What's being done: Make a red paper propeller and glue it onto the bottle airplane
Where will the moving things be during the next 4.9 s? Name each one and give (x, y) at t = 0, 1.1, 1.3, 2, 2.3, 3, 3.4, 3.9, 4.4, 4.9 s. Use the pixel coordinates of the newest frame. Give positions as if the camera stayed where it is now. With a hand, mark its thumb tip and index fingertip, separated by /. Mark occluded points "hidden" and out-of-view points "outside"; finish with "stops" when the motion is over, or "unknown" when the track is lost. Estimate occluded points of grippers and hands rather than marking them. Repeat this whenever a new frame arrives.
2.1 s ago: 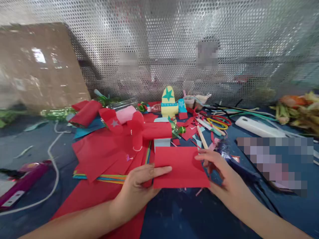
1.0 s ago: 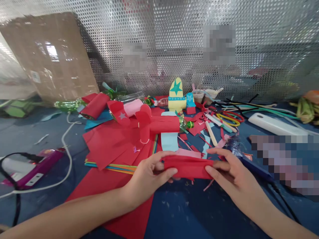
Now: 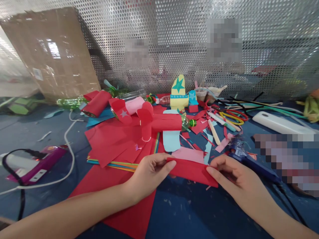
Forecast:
small folded red paper: (192, 171) (196, 175) (196, 176) (195, 176) (203, 186) (197, 178) (193, 168) (194, 171) (196, 174) (197, 173)
left hand: (177, 163)/(177, 166) (184, 183)/(184, 172) (182, 181)/(183, 176) (189, 180)/(191, 177) (192, 193)/(195, 184) (194, 187)/(195, 184) (186, 168)/(194, 175) (186, 167)/(193, 182) (188, 172)/(188, 187) (137, 148)/(140, 144)
right hand: (208, 167)/(212, 175) (199, 180)/(198, 179) (200, 184)/(197, 176) (199, 186)/(198, 170) (195, 192)/(193, 181) (196, 184)/(195, 184) (202, 169)/(199, 182) (206, 168)/(201, 171) (205, 169)/(204, 167) (206, 170)/(205, 166)

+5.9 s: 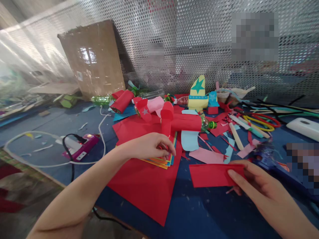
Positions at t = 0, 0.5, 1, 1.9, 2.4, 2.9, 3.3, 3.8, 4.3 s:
small folded red paper: (216, 176) (211, 177) (210, 180) (224, 135) (207, 160) (214, 168) (212, 169) (213, 166) (215, 166)
left hand: (169, 155)/(174, 159) (192, 152)/(192, 155) (237, 139)/(240, 130) (149, 160)/(155, 149) (197, 181)/(192, 140) (214, 170)/(210, 171) (213, 168)/(213, 169) (214, 171)/(212, 168) (216, 173)/(212, 167)
right hand: (226, 171)/(227, 172) (224, 171)/(221, 171) (225, 172)/(219, 174) (229, 138)/(227, 129) (217, 168)/(217, 167) (221, 165)/(220, 159) (224, 168)/(220, 168) (223, 165)/(220, 164) (216, 170)/(217, 158)

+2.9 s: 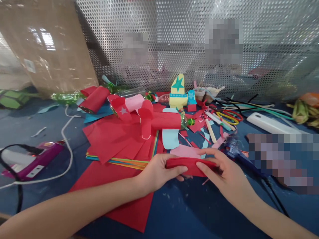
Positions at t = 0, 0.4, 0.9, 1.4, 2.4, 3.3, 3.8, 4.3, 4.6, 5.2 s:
small folded red paper: (191, 166) (190, 167) (191, 164) (193, 164) (193, 165) (187, 174) (212, 150) (215, 148) (210, 156) (201, 167)
left hand: (191, 168)/(188, 168) (190, 167)/(191, 167) (191, 169)/(190, 166) (192, 171)/(190, 165) (187, 174)/(185, 154) (179, 158)/(174, 142) (193, 195)/(200, 188) (189, 168)/(196, 161) (184, 148)/(190, 148) (196, 204)/(206, 183)
right hand: (198, 162)/(197, 156) (200, 165)/(197, 165) (199, 161)/(197, 161) (193, 167)/(194, 154) (201, 165)/(196, 157) (198, 175)/(192, 171) (223, 157)/(214, 150) (228, 152)/(217, 150) (223, 158)/(213, 158) (220, 138)/(217, 140)

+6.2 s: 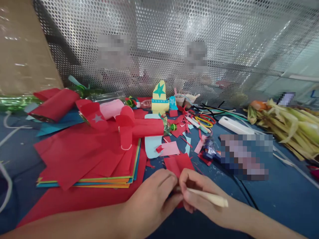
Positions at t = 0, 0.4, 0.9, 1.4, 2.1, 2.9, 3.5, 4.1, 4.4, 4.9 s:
small folded red paper: (181, 176) (181, 176) (181, 176) (183, 182) stops
cream-colored marker pen: (205, 197) (204, 201) (222, 164) (216, 181) (208, 174) (205, 176) (203, 179) (206, 177) (211, 172) (207, 171)
left hand: (181, 191)/(180, 193) (183, 197)/(180, 202) (170, 190)/(186, 181) (177, 207)/(191, 199) (176, 215)/(186, 198) (177, 218)/(184, 201) (177, 217)/(182, 203) (177, 214)/(183, 198) (176, 217)/(184, 201) (178, 215)/(183, 202)
right hand: (182, 195)/(186, 195) (183, 195)/(192, 194) (208, 152)/(206, 159) (193, 166)/(193, 171) (187, 165)/(198, 172) (184, 168)/(193, 176) (183, 172)/(192, 179) (185, 174)/(196, 179) (190, 166)/(201, 173) (188, 164)/(196, 171)

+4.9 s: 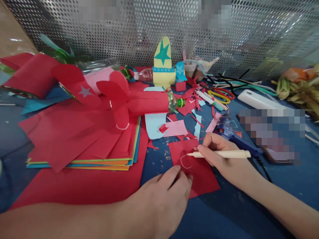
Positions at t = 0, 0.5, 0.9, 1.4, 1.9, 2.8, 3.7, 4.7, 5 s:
small folded red paper: (193, 168) (193, 168) (194, 167) (194, 168) (194, 167) (199, 173) stops
cream-colored marker pen: (220, 154) (218, 155) (225, 154) (229, 157) (225, 159) (222, 154) (219, 156) (217, 150) (217, 150)
left hand: (183, 201)/(189, 186) (181, 202)/(189, 187) (184, 203)/(190, 187) (184, 202)/(191, 185) (183, 202)/(191, 183) (186, 203)/(197, 187) (186, 204)/(196, 192) (184, 206)/(194, 193) (188, 206)/(198, 190)
right hand: (197, 146)/(208, 155) (196, 148)/(207, 155) (202, 147)/(214, 156) (206, 152)/(220, 161) (201, 150)/(214, 161) (201, 146)/(213, 154) (197, 150)/(211, 157) (196, 142)/(206, 149) (197, 142)/(206, 149)

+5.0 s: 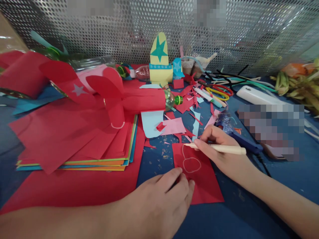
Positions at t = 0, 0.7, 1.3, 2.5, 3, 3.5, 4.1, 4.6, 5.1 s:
cream-colored marker pen: (216, 148) (220, 148) (226, 149) (233, 174) (231, 175) (230, 179) (231, 172) (229, 175) (229, 177)
left hand: (186, 206)/(196, 190) (185, 206)/(196, 192) (186, 204)/(196, 190) (184, 205)/(192, 196) stops
right hand: (194, 140)/(204, 147) (198, 139)/(208, 146) (204, 141)/(215, 149) (206, 164)/(221, 173) (202, 166)/(218, 172) (204, 177)/(218, 181) (203, 165)/(218, 171) (201, 169)/(217, 174) (201, 174)/(218, 180)

